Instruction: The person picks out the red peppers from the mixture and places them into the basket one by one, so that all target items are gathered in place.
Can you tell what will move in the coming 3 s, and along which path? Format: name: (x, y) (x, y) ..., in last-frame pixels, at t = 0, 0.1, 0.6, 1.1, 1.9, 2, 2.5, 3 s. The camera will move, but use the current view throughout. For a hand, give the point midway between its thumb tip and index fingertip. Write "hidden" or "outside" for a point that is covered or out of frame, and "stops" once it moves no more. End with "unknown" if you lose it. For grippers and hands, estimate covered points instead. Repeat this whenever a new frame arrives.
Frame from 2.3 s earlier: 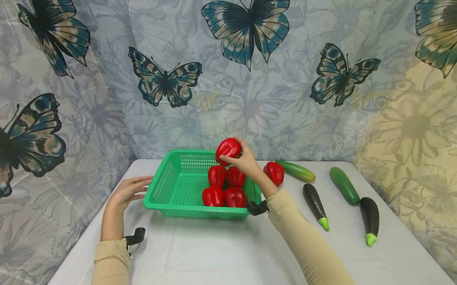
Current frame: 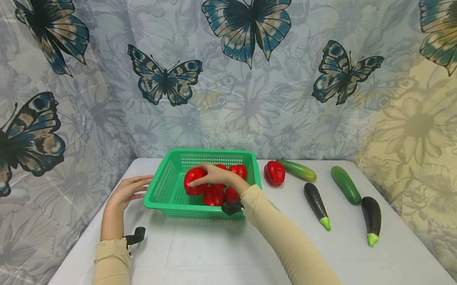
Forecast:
red bell pepper: (196, 180) (195, 181) (191, 187) (190, 190) (189, 194) stops

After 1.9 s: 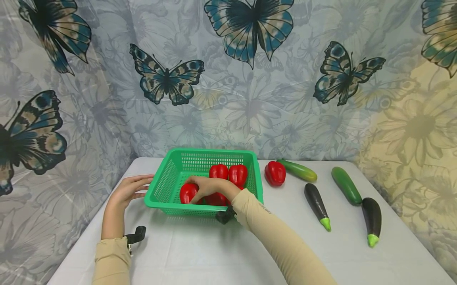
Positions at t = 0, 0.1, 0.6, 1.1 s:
right hand: (195, 195) (195, 195) (195, 192) (201, 183)

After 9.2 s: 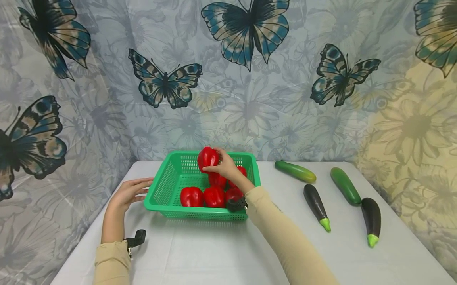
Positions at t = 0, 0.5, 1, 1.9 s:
red bell pepper: hidden (204, 163) (202, 167) (199, 173)

